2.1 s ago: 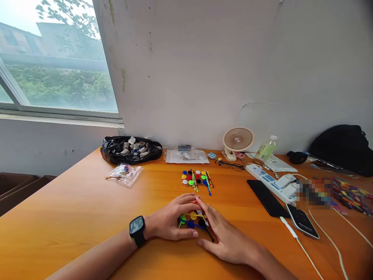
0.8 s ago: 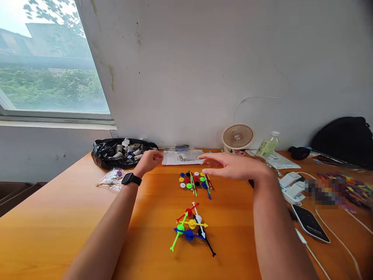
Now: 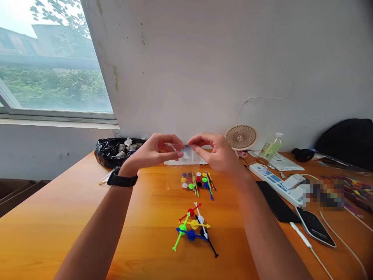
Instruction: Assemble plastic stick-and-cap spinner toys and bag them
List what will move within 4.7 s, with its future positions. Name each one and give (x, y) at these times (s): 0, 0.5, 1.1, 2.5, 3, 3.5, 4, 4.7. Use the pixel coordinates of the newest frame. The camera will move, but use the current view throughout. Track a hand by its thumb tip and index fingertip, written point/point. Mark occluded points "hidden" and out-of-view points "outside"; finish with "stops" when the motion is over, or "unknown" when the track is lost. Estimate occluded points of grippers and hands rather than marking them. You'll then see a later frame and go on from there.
clear plastic zip bag: (181, 167) (188, 184) (179, 162) (191, 178) (185, 178) (187, 166) (180, 156) (175, 158)
left hand: (183, 155)/(184, 152) (193, 153)/(194, 152) (173, 139)/(174, 141) (181, 153)/(181, 162) (183, 149)/(190, 144) (196, 175)/(203, 148) (178, 167)/(174, 161) (172, 169)/(169, 162)
right hand: (191, 147)/(187, 146) (190, 143)/(187, 142) (189, 160)/(175, 140) (200, 147)/(188, 136) (204, 151)/(206, 151) (200, 148)/(200, 150) (195, 166)/(199, 168) (198, 214)/(196, 208)

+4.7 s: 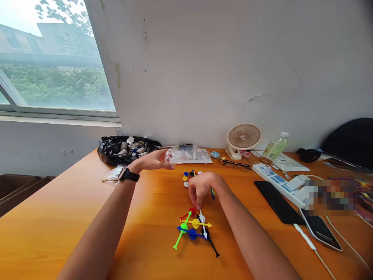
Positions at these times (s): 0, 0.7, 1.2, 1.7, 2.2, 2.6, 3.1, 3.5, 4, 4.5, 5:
red arrow spinner: (192, 212) (204, 148) (189, 160) (159, 171) (159, 170) (163, 171) (171, 171) (168, 172) (167, 170) (171, 172) (163, 158)
white arrow spinner: (202, 219) (202, 219) (202, 219) (202, 219) (199, 210) (201, 153) (189, 157) (188, 158) hidden hidden hidden
left hand: (174, 168)/(171, 161) (178, 170)/(177, 164) (186, 171)/(186, 168) (173, 169)/(171, 168) (172, 167)/(172, 167) (176, 168)/(178, 168) (182, 165)/(186, 164) (179, 170)/(181, 169) (178, 167)/(181, 166) (182, 164)/(183, 166) (167, 151)/(173, 153)
right hand: (200, 213)/(197, 207) (208, 148)/(209, 151) (194, 154)/(192, 156) (201, 199)/(197, 194) (199, 198)/(196, 196) (213, 147)/(212, 145) (197, 152)/(194, 149) (194, 157)/(194, 156) (199, 154)/(200, 153) (195, 156)/(192, 157) (194, 174)/(194, 175)

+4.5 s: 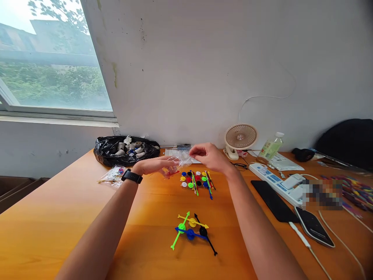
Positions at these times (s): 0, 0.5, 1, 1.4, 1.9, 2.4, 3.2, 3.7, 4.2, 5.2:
clear plastic zip bag: (180, 159) (167, 154) (169, 155) (170, 156) (175, 161) (179, 162) (170, 157) (172, 158) (174, 158) (177, 160)
red arrow spinner: (168, 172) (161, 158) (162, 166) (159, 168) hidden hidden hidden hidden hidden hidden
yellow arrow spinner: (193, 222) (193, 222) (191, 220) (171, 186) (189, 148) (175, 164) (166, 167) (168, 168) (171, 168) hidden
blue arrow spinner: (191, 233) (191, 233) (191, 233) (191, 233) (191, 233) (191, 233) (191, 233) (190, 231) (188, 149) (172, 166)
left hand: (180, 164)/(181, 166) (165, 151)/(171, 153) (169, 157)/(172, 159) (168, 155)/(174, 160) (174, 156)/(184, 162) (178, 155)/(189, 163) (168, 155)/(176, 157) (171, 157)/(179, 159) (173, 155)/(182, 159) (180, 155)/(187, 161)
right hand: (193, 156)/(190, 157) (191, 174)/(192, 175) (182, 221)/(177, 219) (173, 176)/(171, 175) (197, 140)/(197, 138) (185, 149)/(180, 152) (187, 220)/(181, 215) (180, 227)/(175, 229) (200, 140)/(200, 137) (182, 146)/(179, 147)

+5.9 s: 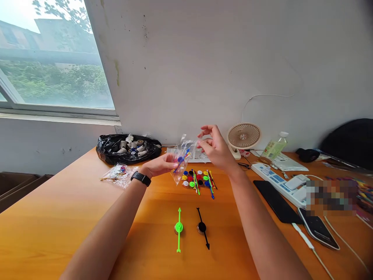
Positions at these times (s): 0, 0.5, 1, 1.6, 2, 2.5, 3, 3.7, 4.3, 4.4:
clear plastic zip bag: (184, 158) (173, 135) (179, 148) (186, 157) (180, 146) (180, 150) (183, 160) (186, 162) (190, 164) (189, 163)
blue arrow spinner: (181, 159) (176, 141) (181, 152) (189, 167) (184, 152) hidden hidden hidden (198, 169) (198, 169)
green arrow spinner: (179, 227) (179, 227) (176, 161) (184, 154) (171, 152) (173, 157) (175, 165) (176, 166) (184, 169) (182, 168)
black arrow spinner: (202, 226) (202, 226) (202, 226) (202, 226) (202, 226) (202, 227) (197, 147) (195, 156) (193, 162) (192, 163)
left hand: (177, 166)/(181, 167) (178, 149)/(177, 147) (181, 163)/(181, 159) (189, 172)/(190, 169) (185, 159)/(187, 153) (185, 164)/(185, 161) (185, 174)/(185, 172) (186, 176)/(189, 170) (186, 163)/(189, 157) (186, 162)/(188, 157)
right hand: (199, 143)/(198, 136) (179, 219)/(177, 213) (189, 155)/(186, 153) (193, 146)/(189, 147) (205, 135)/(205, 137) (199, 220)/(197, 213) (210, 142)/(206, 140) (193, 156)/(188, 154) (199, 152)/(198, 154) (200, 152)/(199, 154)

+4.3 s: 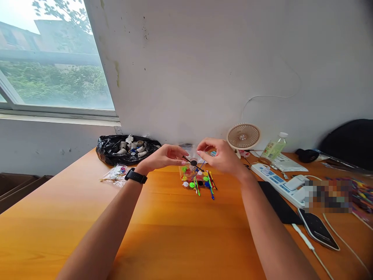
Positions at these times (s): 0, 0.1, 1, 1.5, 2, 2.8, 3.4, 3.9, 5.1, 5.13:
clear plastic zip bag: (190, 164) (189, 163) (187, 155) (186, 184) (184, 192) (186, 193) (186, 194) (182, 194) (185, 200) (187, 198)
white arrow spinner: hidden hidden hidden hidden (185, 201) (184, 196) hidden hidden (191, 209) (192, 206)
blue arrow spinner: (198, 170) (198, 170) (196, 157) (193, 181) (191, 205) hidden hidden hidden (199, 205) (201, 201)
green arrow spinner: (184, 170) (183, 168) (179, 162) (180, 188) (177, 202) (177, 200) (176, 199) (175, 199) (182, 205) (183, 204)
black arrow spinner: (194, 163) (193, 163) (192, 157) (192, 185) (192, 196) (192, 193) (192, 193) (189, 192) (197, 204) (198, 201)
left hand: (187, 164)/(190, 157) (186, 162)/(188, 158) (186, 147)/(182, 150) (185, 172)/(184, 175) (193, 216)/(190, 206) (191, 207)/(192, 196) (188, 202)/(188, 195) (189, 201)/(191, 196) (195, 214)/(195, 193) (195, 215)/(195, 194)
right hand: (199, 152)/(198, 155) (200, 152)/(199, 155) (204, 151)/(203, 153) (196, 176)/(196, 178) (198, 183)/(199, 188) (200, 185)/(199, 188) (199, 188)/(195, 189) (202, 189)/(201, 174) (199, 187)/(193, 189) (199, 188)/(193, 188)

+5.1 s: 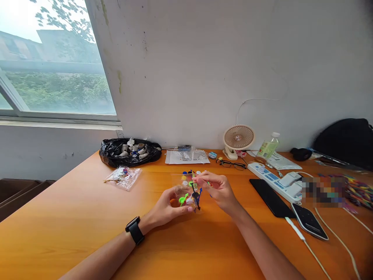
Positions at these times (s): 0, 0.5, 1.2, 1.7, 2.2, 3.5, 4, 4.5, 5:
clear plastic zip bag: (185, 194) (184, 199) (182, 197) (181, 197) (181, 196) (181, 197) stops
red arrow spinner: hidden hidden (179, 204) (179, 204) (179, 204) hidden (177, 208) stops
white arrow spinner: (190, 201) (186, 204) hidden hidden hidden hidden (182, 204) stops
blue arrow spinner: (198, 196) (196, 198) (193, 196) hidden hidden hidden (190, 199) stops
green arrow spinner: (182, 200) (180, 206) (176, 200) (177, 200) (176, 200) (173, 199) (174, 204) stops
black arrow spinner: (195, 195) (192, 198) (189, 195) (189, 197) (190, 196) (187, 195) (187, 196) (189, 199) (189, 200)
left hand: (193, 209)/(193, 191) (188, 196)/(190, 196) (183, 186)/(185, 190) (182, 187)/(185, 186) (178, 183)/(184, 186) (171, 179)/(181, 178) (178, 182)/(179, 181) (176, 184)/(178, 183) (174, 180)/(177, 183)
right hand: (196, 184)/(191, 184) (196, 180)/(192, 179) (194, 181)/(194, 173) (194, 191)/(190, 182) (196, 187)/(189, 177) (192, 188)/(193, 175) (193, 182)/(193, 183) (194, 184)/(191, 183) (196, 182)/(191, 182)

